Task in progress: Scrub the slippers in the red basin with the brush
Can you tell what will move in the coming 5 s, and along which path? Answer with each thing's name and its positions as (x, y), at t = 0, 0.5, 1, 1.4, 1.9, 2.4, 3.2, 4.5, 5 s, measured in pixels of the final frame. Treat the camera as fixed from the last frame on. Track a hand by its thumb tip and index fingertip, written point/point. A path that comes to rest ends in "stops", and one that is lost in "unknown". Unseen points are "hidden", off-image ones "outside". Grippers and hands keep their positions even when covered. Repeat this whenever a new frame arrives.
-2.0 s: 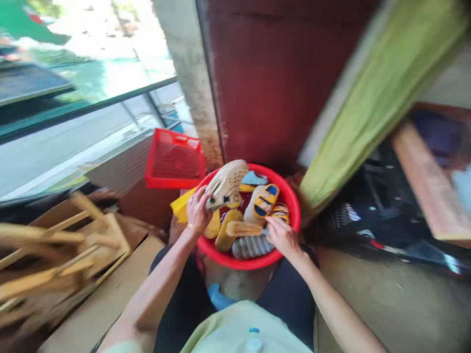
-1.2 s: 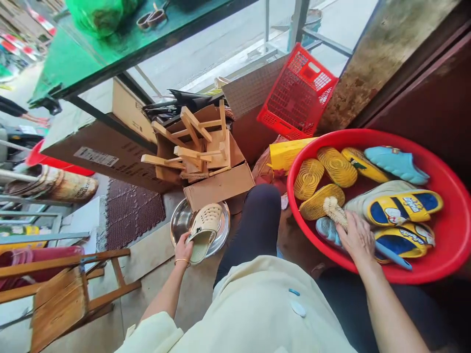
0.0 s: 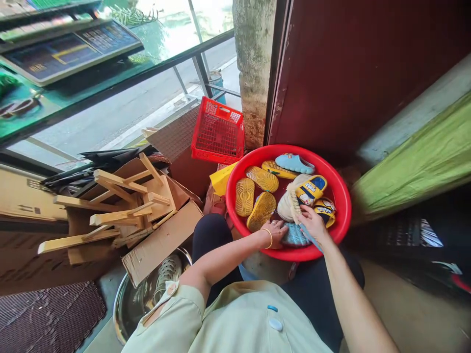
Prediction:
cream perforated clog: (292, 197) (292, 197) (292, 197) (292, 197) (292, 197) (292, 197) (292, 197) (291, 190) (279, 197)
scrub brush with blue handle: (302, 218) (300, 211) (286, 199) (284, 199) (283, 200) (270, 200) (289, 196) (319, 205) (293, 209)
light blue slipper: (294, 235) (274, 225) (266, 197) (266, 202) (268, 202) (268, 200) (267, 197) (269, 179) (269, 179)
left hand: (282, 250)/(288, 229) (266, 229)/(275, 217) (265, 201)/(264, 192) (266, 209)/(266, 199) (265, 215)/(267, 200) (264, 214)/(265, 203) (262, 203)/(262, 199) (285, 203)/(277, 198) (265, 216)/(267, 205)
right hand: (296, 215)/(298, 208) (296, 210)/(296, 202) (283, 205)/(282, 193) (284, 208)/(278, 198) (283, 209)/(275, 198) (277, 211)/(269, 201) (290, 205)/(286, 195) (318, 211)/(318, 199) (293, 218)/(285, 205)

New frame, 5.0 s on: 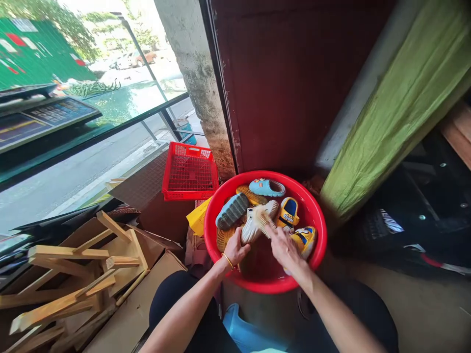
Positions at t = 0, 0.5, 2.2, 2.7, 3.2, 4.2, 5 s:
cream perforated clog: (258, 222) (252, 222) (248, 230) (249, 235) (251, 240) (243, 242) (249, 234)
scrub brush with blue handle: (273, 230) (276, 225) (266, 224) (289, 217) (274, 241) (276, 237) (279, 229)
left hand: (249, 247)/(248, 233) (241, 250)/(243, 239) (259, 243)/(261, 238) unknown
right hand: (275, 240)/(266, 228) (279, 236)/(269, 223) (272, 234)/(263, 221) (290, 226)/(286, 213) (280, 245)/(268, 233) (280, 246)/(270, 233) (280, 240)/(271, 228)

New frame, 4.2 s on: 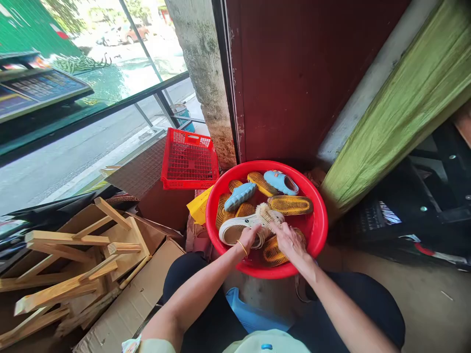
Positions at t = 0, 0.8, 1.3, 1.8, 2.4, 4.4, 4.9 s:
cream perforated clog: (248, 228) (253, 221) (254, 217) (253, 216) (251, 215) (247, 220) (241, 219)
scrub brush with blue handle: (278, 226) (281, 218) (283, 215) (293, 231) (306, 226) (259, 207) (265, 219)
left hand: (262, 222)/(265, 223) (273, 236)/(276, 231) (265, 233)/(271, 227) unknown
right hand: (282, 233)/(272, 221) (283, 228)/(274, 216) (283, 226)/(272, 214) (301, 240)/(286, 225) (306, 236)/(299, 223) (258, 218)/(255, 208) (265, 224)/(260, 218)

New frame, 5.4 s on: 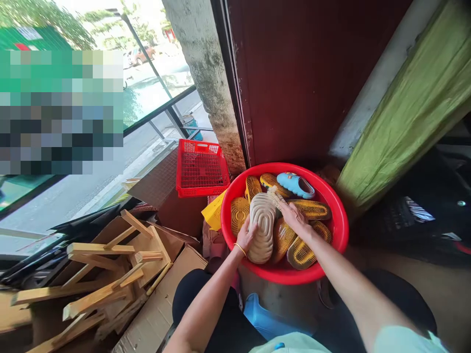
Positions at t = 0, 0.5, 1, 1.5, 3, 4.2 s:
cream perforated clog: (261, 227) (274, 220) (268, 222) (265, 225) (272, 225) (275, 225)
scrub brush with blue handle: (283, 206) (298, 204) (294, 218) (277, 224) (301, 210) (303, 218)
left hand: (258, 223)/(255, 214) (270, 236)/(266, 220) (261, 217)/(257, 207) (273, 237)/(258, 207) (271, 229)/(264, 210) (273, 257)/(266, 223)
right hand: (283, 212)/(276, 207) (298, 208)/(293, 202) (285, 211)/(286, 211) (277, 229)/(271, 214) (303, 217)/(295, 208) (307, 223)/(300, 216)

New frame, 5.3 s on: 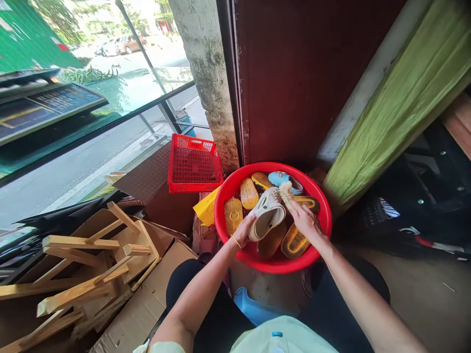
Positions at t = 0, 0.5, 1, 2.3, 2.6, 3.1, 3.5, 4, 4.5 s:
cream perforated clog: (266, 213) hidden hidden (257, 209) (263, 215) (264, 216) (263, 215) (274, 215) (271, 217)
scrub brush with blue handle: (293, 205) (286, 226) (277, 251) (285, 207) (278, 219) (281, 202) (281, 203) (302, 209) (290, 207)

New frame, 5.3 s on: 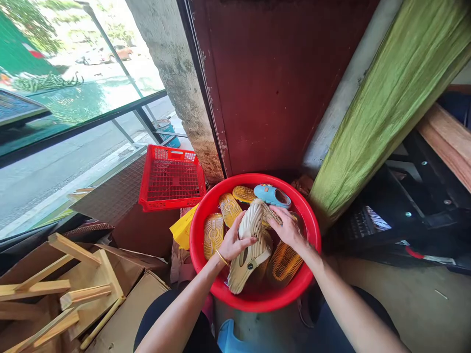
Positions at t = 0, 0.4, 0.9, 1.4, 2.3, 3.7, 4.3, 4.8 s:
cream perforated clog: (249, 246) (253, 249) (253, 250) (255, 250) (256, 251) (243, 247) (235, 227) (241, 228)
scrub brush with blue handle: (275, 218) hidden hidden hidden hidden (260, 212) (270, 219) (273, 221)
left hand: (256, 239)/(247, 212) (264, 244)/(255, 214) (262, 233)/(258, 215) (262, 232)/(260, 217) (264, 231)/(263, 219) (246, 231)/(239, 216) (225, 223)/(229, 208) (235, 218)/(232, 208)
right hand: (270, 222)/(267, 208) (262, 229)/(258, 207) (266, 228)/(260, 208) (267, 227)/(262, 211) (269, 226)/(263, 211) (270, 224)/(263, 207) (273, 229)/(268, 214) (276, 229)/(268, 214)

